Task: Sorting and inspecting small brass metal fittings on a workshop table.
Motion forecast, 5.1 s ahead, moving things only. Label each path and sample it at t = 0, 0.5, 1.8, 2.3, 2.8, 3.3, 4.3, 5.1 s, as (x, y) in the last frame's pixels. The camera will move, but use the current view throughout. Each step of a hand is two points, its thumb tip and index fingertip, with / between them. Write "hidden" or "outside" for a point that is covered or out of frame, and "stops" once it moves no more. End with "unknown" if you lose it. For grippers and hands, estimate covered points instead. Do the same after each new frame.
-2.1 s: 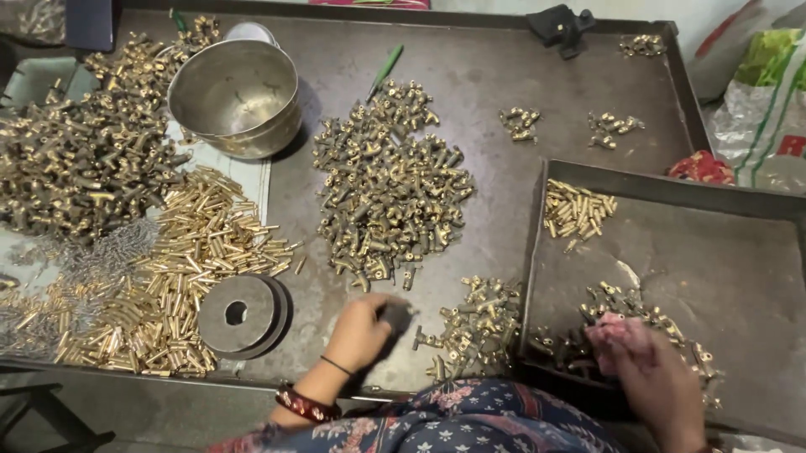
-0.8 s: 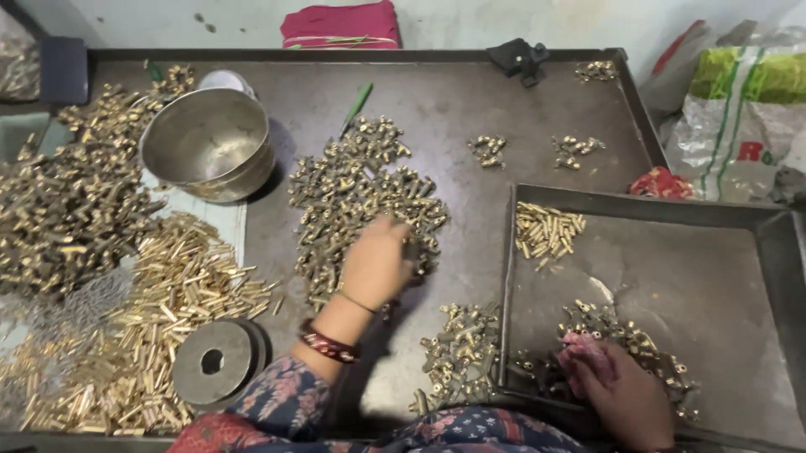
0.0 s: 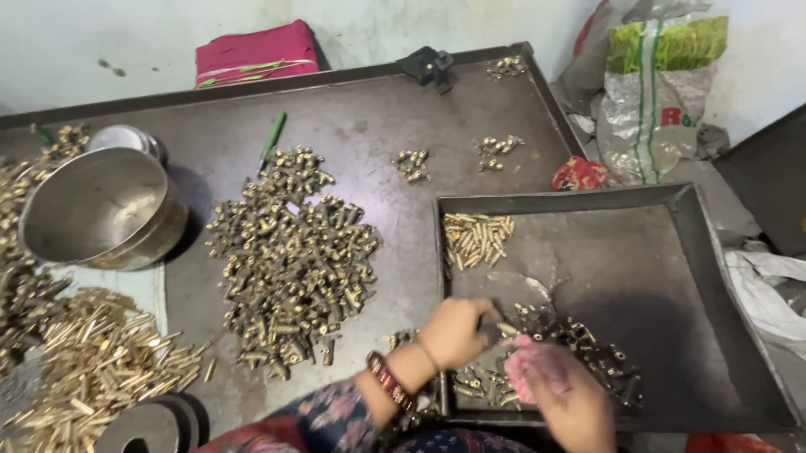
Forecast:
pink cloth rag: (534, 366) (484, 390) (524, 372) (519, 370) (513, 371) (517, 373) (517, 370) (501, 378)
brass pin: (506, 328) (452, 406) hidden hidden hidden hidden hidden hidden
left hand: (485, 336)/(495, 321) (432, 406)/(439, 392) (356, 343)/(362, 327) (329, 377)/(333, 356) (365, 362)/(365, 361) (349, 378)/(340, 376) (256, 341)/(253, 309) (484, 262)/(480, 265)
right hand: (528, 370)/(539, 348) (488, 417)/(479, 415) (525, 378)/(529, 357) (517, 378)/(528, 351) (513, 376)/(523, 361) (515, 379)/(524, 355) (515, 379)/(527, 355) (502, 384)/(514, 358)

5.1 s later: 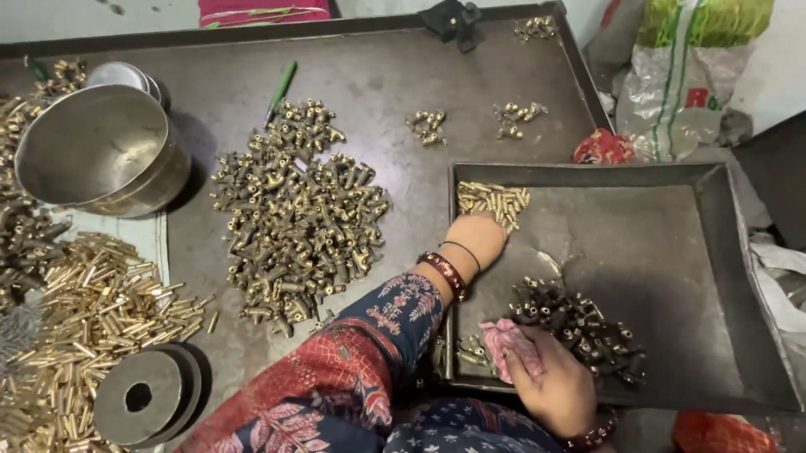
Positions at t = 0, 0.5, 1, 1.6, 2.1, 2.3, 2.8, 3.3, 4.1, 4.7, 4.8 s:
pink cloth rag: (509, 347) (542, 331) (505, 375) (534, 352) (534, 353) (534, 353) (534, 350) (532, 352) (562, 350) (513, 370) (528, 356)
left hand: (497, 233)/(492, 237) (472, 344)/(497, 330) (465, 375)/(471, 377) (362, 320)/(375, 300) (388, 287)/(387, 284) (378, 298)/(372, 296) (346, 304)/(341, 300) (442, 237)/(444, 228) (484, 327)/(506, 311) (466, 383)/(473, 374) (445, 388)/(466, 365)
right hand: (510, 353)/(523, 329) (550, 342)/(548, 331) (495, 385)/(487, 366) (531, 353)/(540, 330) (529, 355)/(541, 331) (529, 355)/(540, 331) (530, 352)/(543, 330) (526, 354)/(536, 328) (558, 365)/(555, 349) (508, 385)/(501, 366) (520, 370)/(512, 360)

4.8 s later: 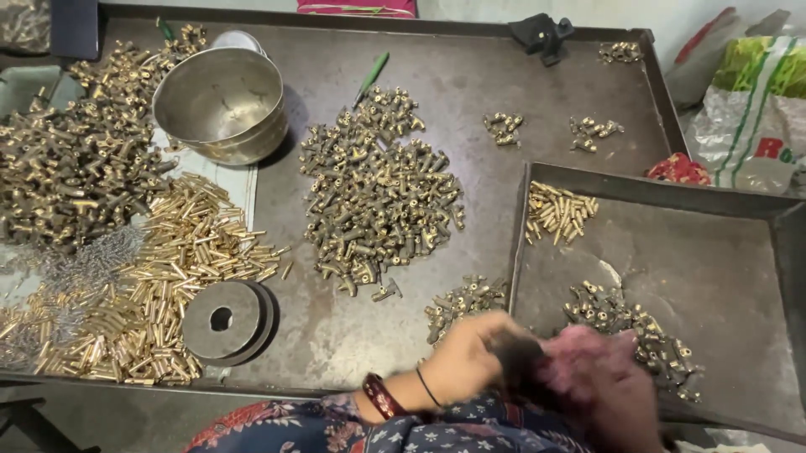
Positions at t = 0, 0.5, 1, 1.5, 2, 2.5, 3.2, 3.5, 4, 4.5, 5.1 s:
pink cloth rag: (582, 356) (570, 350) (570, 348) (570, 344) (566, 345) (562, 349) (629, 340) (600, 356) (554, 367) (616, 296) (555, 300)
brass pin: hidden hidden hidden hidden hidden hidden (564, 289) (554, 349) (535, 326) (518, 305) (515, 292)
left hand: (507, 361)/(532, 342) (467, 270)/(471, 261) (463, 290)/(480, 281) (408, 223)/(404, 219) (562, 255)/(566, 240) (562, 243)/(559, 243) (544, 283)/(565, 273) (536, 336)/(541, 345) (509, 369)/(523, 361) (494, 315)/(514, 297) (497, 306)/(506, 289)
right hand: (572, 368)/(564, 358) (572, 350)/(566, 335) (567, 352)/(582, 332) (565, 349)/(577, 326) (564, 349)/(569, 335) (550, 358)/(567, 333) (633, 345)/(623, 347) (619, 359)/(608, 331) (547, 373)/(544, 363) (619, 300)/(621, 294) (548, 298)/(541, 300)

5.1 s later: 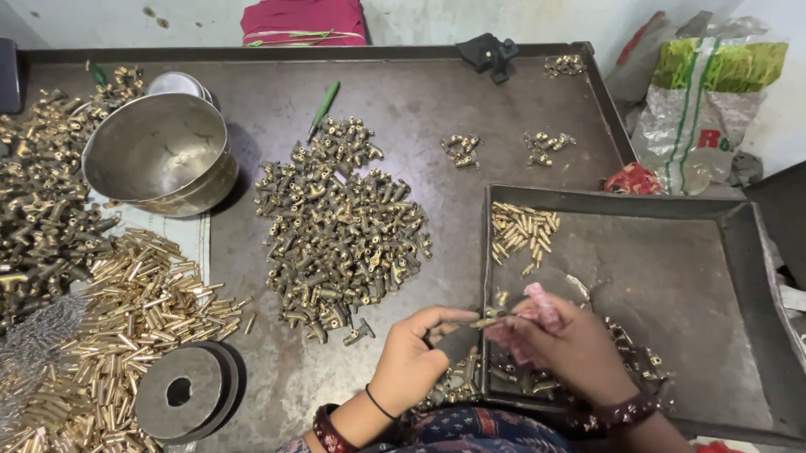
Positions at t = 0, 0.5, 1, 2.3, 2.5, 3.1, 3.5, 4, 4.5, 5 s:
pink cloth rag: (524, 323) (512, 362) (511, 382) (543, 369) (546, 365) (540, 372) (539, 366) (543, 365) (550, 361) (555, 368)
brass tee fitting: (500, 303) (486, 361) (473, 384) (416, 253) (479, 196) (478, 160) (488, 163) (501, 168) stops
left hand: (467, 339)/(474, 319) (449, 396)/(469, 367) (448, 397)/(481, 362) (395, 267)/(405, 251) (466, 203)/(468, 191) (476, 172)/(478, 167) (462, 173)/(461, 166) (453, 187)/(449, 175) (555, 229)/(572, 218) (547, 313)/(549, 312)
right hand: (517, 322)/(511, 323) (504, 358)/(498, 359) (503, 370)/(490, 364) (536, 369)/(541, 351) (537, 365)/(539, 349) (535, 375)/(543, 356) (539, 369)/(548, 346) (539, 368)/(549, 345) (545, 361)/(555, 342) (554, 367)/(558, 348)

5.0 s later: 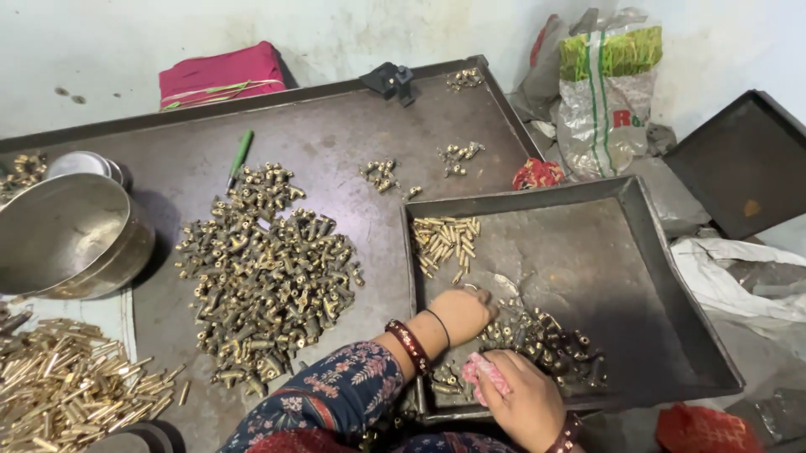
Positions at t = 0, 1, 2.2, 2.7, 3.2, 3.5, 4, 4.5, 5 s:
pink cloth rag: (484, 375) (500, 257) (513, 371) (511, 368) (512, 360) (512, 363) (424, 397) (493, 367) (503, 363)
brass tee fitting: hidden (367, 351) (384, 343) hidden hidden hidden hidden hidden hidden
brass pin: hidden hidden hidden hidden hidden (478, 299) (448, 334) (405, 385) hidden
left hand: (481, 319)/(484, 317) (344, 343)/(354, 336) (383, 361)/(385, 340) (459, 327)/(462, 312) (457, 272)/(454, 276) (468, 300)/(467, 294) (410, 396)/(422, 393) (387, 400)/(396, 387) (324, 369)/(338, 345)
right hand: (482, 375)/(484, 354) (497, 250)/(490, 243) (500, 362)/(501, 350) (506, 360)/(514, 342) (509, 360)/(516, 341) (504, 366)/(514, 345) (431, 414)/(424, 387) (506, 365)/(498, 382) (501, 367)/(509, 350)

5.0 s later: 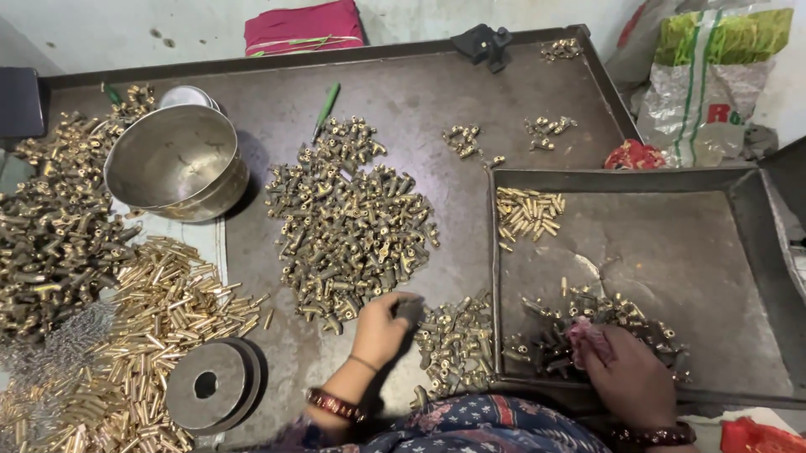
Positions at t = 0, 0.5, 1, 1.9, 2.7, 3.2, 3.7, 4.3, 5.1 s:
pink cloth rag: (586, 340) (587, 340) (585, 340) (589, 337) (582, 336) (583, 335) (586, 335) (542, 344) (572, 344)
left hand: (403, 318)/(417, 298) (424, 307)/(434, 305) (413, 289)/(419, 273) (521, 249)/(517, 251) (506, 299)/(510, 331) (513, 306)/(526, 310) (516, 319)/(526, 292) (502, 340)/(519, 321) (441, 288)/(458, 271)
right hand: (583, 343)/(593, 329) (584, 343)/(594, 335) (579, 342)/(589, 329) (584, 337)/(591, 326) (579, 336)/(586, 327) (576, 336)/(588, 321) (578, 337)/(593, 320) (553, 347)/(557, 323) (568, 350)/(572, 336)

